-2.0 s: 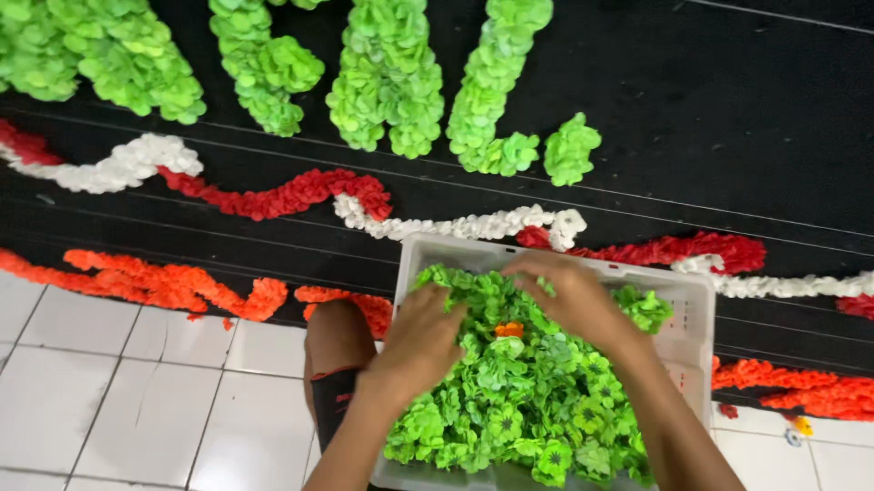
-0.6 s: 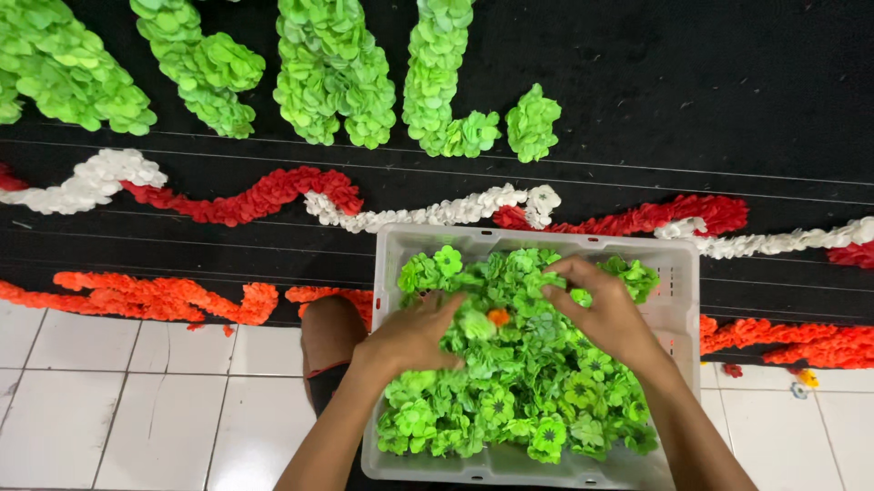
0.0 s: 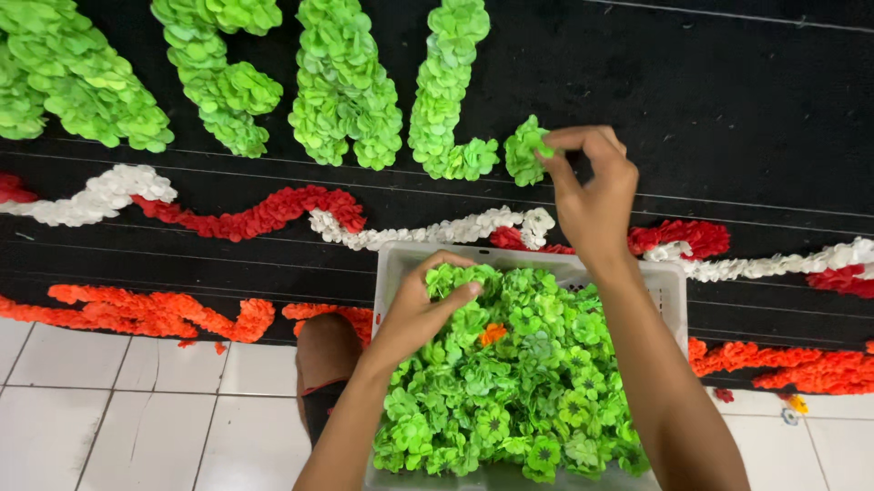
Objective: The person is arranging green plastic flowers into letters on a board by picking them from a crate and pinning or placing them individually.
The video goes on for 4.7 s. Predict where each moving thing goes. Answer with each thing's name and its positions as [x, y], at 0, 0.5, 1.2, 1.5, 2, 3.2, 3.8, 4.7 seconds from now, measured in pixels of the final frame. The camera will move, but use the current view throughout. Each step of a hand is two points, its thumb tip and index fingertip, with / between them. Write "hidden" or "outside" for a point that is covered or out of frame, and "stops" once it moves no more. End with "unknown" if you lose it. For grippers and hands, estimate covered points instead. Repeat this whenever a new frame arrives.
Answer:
bunch of green plastic flowers: [457, 282] [462, 243] [466, 244] [465, 238] [467, 222] [478, 190] [488, 207] [490, 192]
green plastic flower: [541, 143] [531, 120] hidden hidden hidden hidden hidden hidden
green plastic flower: hidden hidden hidden hidden [533, 185] [548, 98] hidden hidden
green plastic flower: hidden hidden hidden hidden hidden [532, 206] [551, 99] [554, 88]
left hand: [483, 295]/[481, 269] [481, 253]/[479, 226] [463, 232]/[463, 224] [472, 228]/[480, 211] [488, 211]/[491, 175] [498, 197]/[496, 180] [480, 176]/[506, 174] [517, 195]/[515, 174]
right hand: [542, 150]/[544, 149] [533, 145]/[547, 153] [538, 137]/[544, 130] [541, 115]/[556, 116] [529, 192]/[535, 175] [538, 213]/[543, 208] [558, 113]/[564, 104] [536, 188]/[538, 174]

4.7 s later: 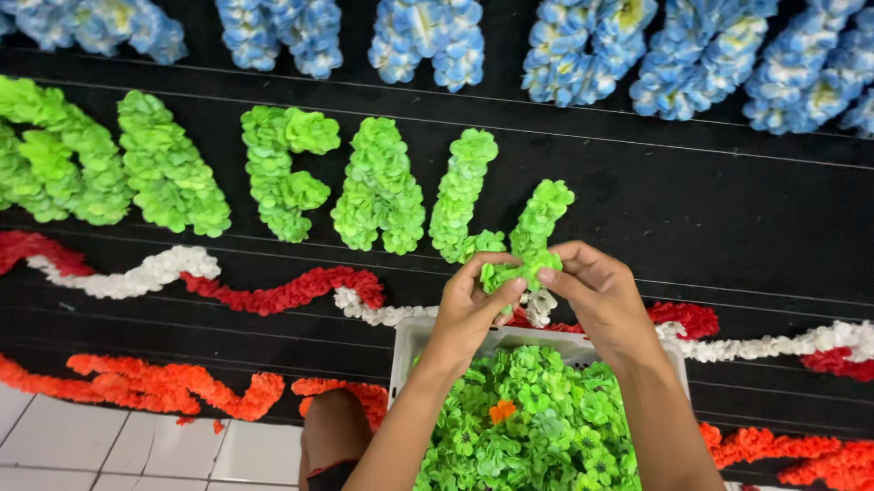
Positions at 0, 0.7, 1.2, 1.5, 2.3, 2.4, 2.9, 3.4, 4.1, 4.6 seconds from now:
bunch of green plastic flowers: [501, 278] [482, 270] [491, 274] [500, 275] [492, 300] [493, 304] hidden hidden hidden hidden
green plastic flower: [541, 266] [557, 200] [558, 184] hidden hidden hidden hidden hidden hidden hidden
green plastic flower: hidden hidden [539, 238] [564, 184] [564, 175] [564, 175] hidden hidden hidden hidden
green plastic flower: hidden hidden hidden hidden [513, 284] [508, 277] [567, 174] [570, 164] stops
green plastic flower: hidden hidden hidden hidden hidden hidden [482, 296] [506, 290] [560, 235] [552, 233]
left hand: [524, 281]/[522, 263] [499, 265]/[497, 256] [502, 260]/[506, 246] [499, 263]/[507, 244] [502, 275]/[508, 269] [502, 281]/[509, 269] [480, 256]/[488, 255] [494, 243]/[499, 236] [563, 261]/[544, 234] [558, 257]/[545, 240]
right hand: [541, 275]/[542, 263] [563, 199]/[568, 193] [548, 236]/[555, 232] [569, 190]/[569, 180] [518, 288]/[506, 272] [519, 275]/[516, 267] [573, 180]/[577, 173] [512, 299]/[518, 284] [576, 238]/[569, 237] [559, 239]/[560, 230]

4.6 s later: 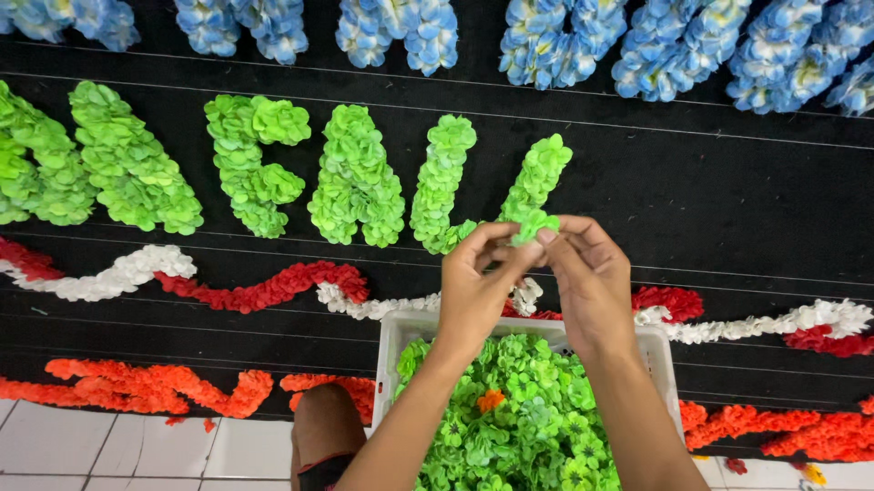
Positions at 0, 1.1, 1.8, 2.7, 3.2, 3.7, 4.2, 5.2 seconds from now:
orange plastic flower: [490, 400] [490, 400] hidden hidden hidden [484, 395] [474, 418] [474, 418]
green plastic flower: [534, 225] [564, 142] [548, 137] hidden hidden hidden hidden hidden
left hand: [539, 250]/[527, 232] [523, 275]/[534, 236] [536, 459]/[532, 411] [479, 471]/[483, 445] [527, 486]/[537, 457] [478, 405]/[483, 359] outside/[524, 443] [544, 455]/[530, 423]
right hand: [541, 231]/[543, 222] [578, 134]/[585, 184] [540, 136]/[570, 193] [553, 483]/[548, 482] [581, 458]/[571, 442] [567, 447]/[556, 435] [574, 458]/[575, 444] [554, 453]/[556, 437]

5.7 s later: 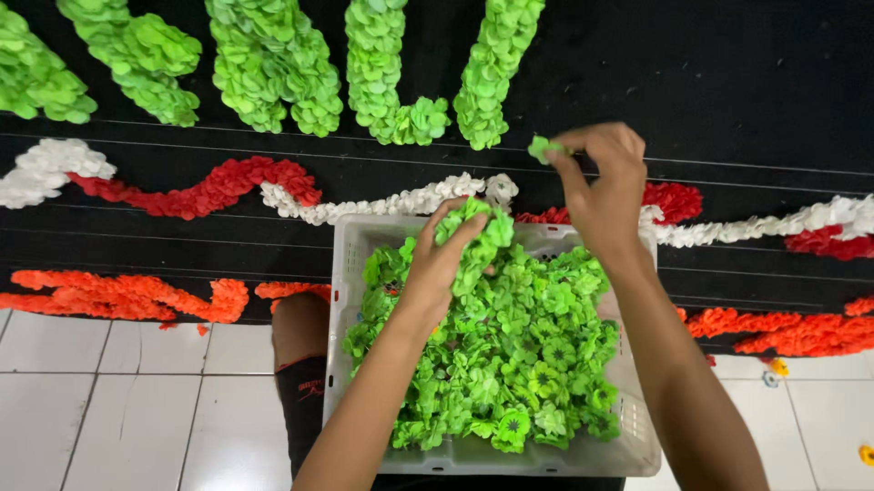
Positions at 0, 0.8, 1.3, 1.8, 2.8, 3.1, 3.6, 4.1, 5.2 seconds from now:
bunch of green plastic flowers: [478, 235] [468, 224] [469, 216] [484, 222] [477, 207] [475, 208] [489, 222] [473, 224] [468, 203]
green plastic flower: [545, 149] [517, 234] [541, 158] [536, 125] [533, 134] [541, 135] [538, 129] hidden hidden
green plastic flower: hidden hidden hidden hidden hidden hidden [519, 211] [540, 126] hidden
left hand: [474, 218]/[461, 208] [462, 216]/[454, 213] [463, 210]/[453, 204] [483, 209]/[464, 202] [490, 211]/[488, 193] [484, 212]/[487, 188] [512, 224]/[511, 192] [485, 213]/[482, 201] [465, 196]/[470, 177]
right hand: [548, 152]/[553, 148] [524, 234]/[517, 221] [549, 158]/[551, 150] [535, 124]/[548, 125] [538, 148]/[537, 142] [551, 139]/[551, 125] [520, 212]/[520, 202] [550, 129]/[548, 124] [548, 123]/[543, 115]

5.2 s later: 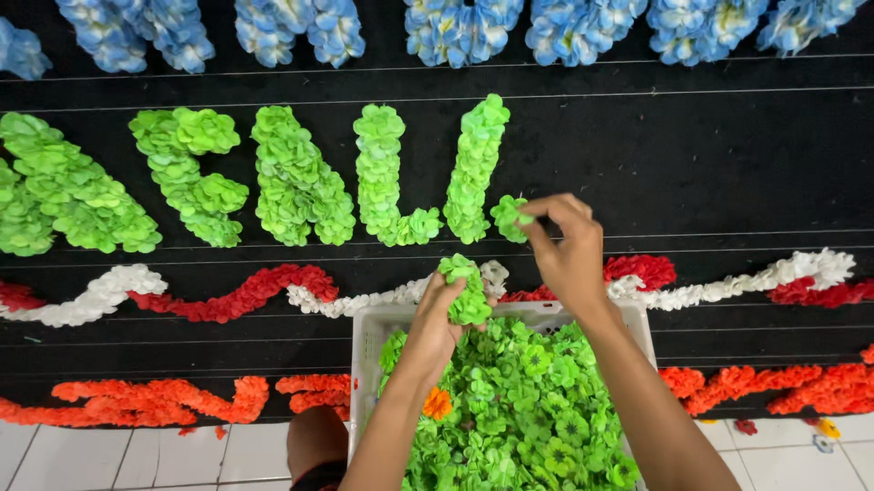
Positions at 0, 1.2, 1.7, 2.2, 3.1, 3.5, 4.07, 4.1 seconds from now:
bunch of green plastic flowers: [464, 289] [487, 260] [482, 270] [475, 287] [496, 264] [466, 267] [465, 257] [466, 252]
green plastic flower: hidden [517, 262] [505, 279] [505, 272] [516, 189] [513, 189] hidden hidden
green plastic flower: hidden hidden hidden hidden hidden [513, 229] [518, 180] [516, 177]
left hand: [461, 284]/[464, 267] [498, 262]/[498, 234] [508, 266]/[496, 244] [491, 266]/[490, 256] [496, 263]/[499, 236] [479, 238]/[482, 231] [477, 258]/[474, 218] [476, 255]/[475, 217]
right hand: [521, 220]/[515, 215] [522, 270]/[524, 245] [513, 288]/[507, 281] [519, 287]/[504, 289] [518, 188]/[524, 182] [514, 232]/[519, 227] [519, 188]/[529, 190] [519, 194]/[529, 195]

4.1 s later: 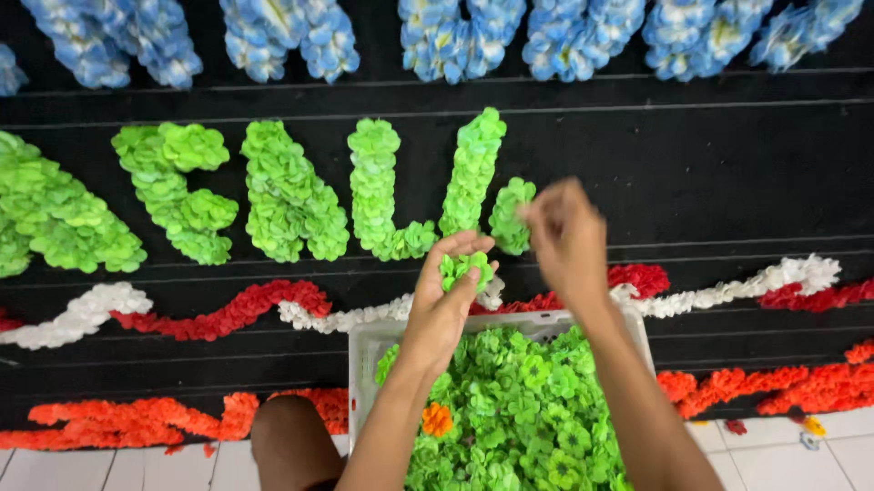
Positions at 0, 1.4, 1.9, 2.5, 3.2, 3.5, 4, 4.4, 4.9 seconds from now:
green plastic flower: hidden [496, 253] [525, 191] [526, 176] stops
bunch of green plastic flowers: hidden hidden hidden hidden hidden hidden hidden [416, 395] [502, 392]
left hand: [476, 273]/[475, 235] [494, 264]/[480, 247] [496, 269]/[513, 212] [279, 474]/[244, 434] [224, 483]/[261, 465] [312, 401]/[314, 379] [427, 445]/[408, 391] [419, 459]/[421, 416] [529, 405]/[516, 366]
right hand: [519, 212]/[529, 213] [506, 240]/[514, 239] [534, 195]/[538, 190] [523, 181]/[546, 187] [496, 260]/[518, 296] [423, 363]/[408, 360] [437, 374]/[428, 375] [503, 404]/[487, 382] [543, 387]/[534, 381]

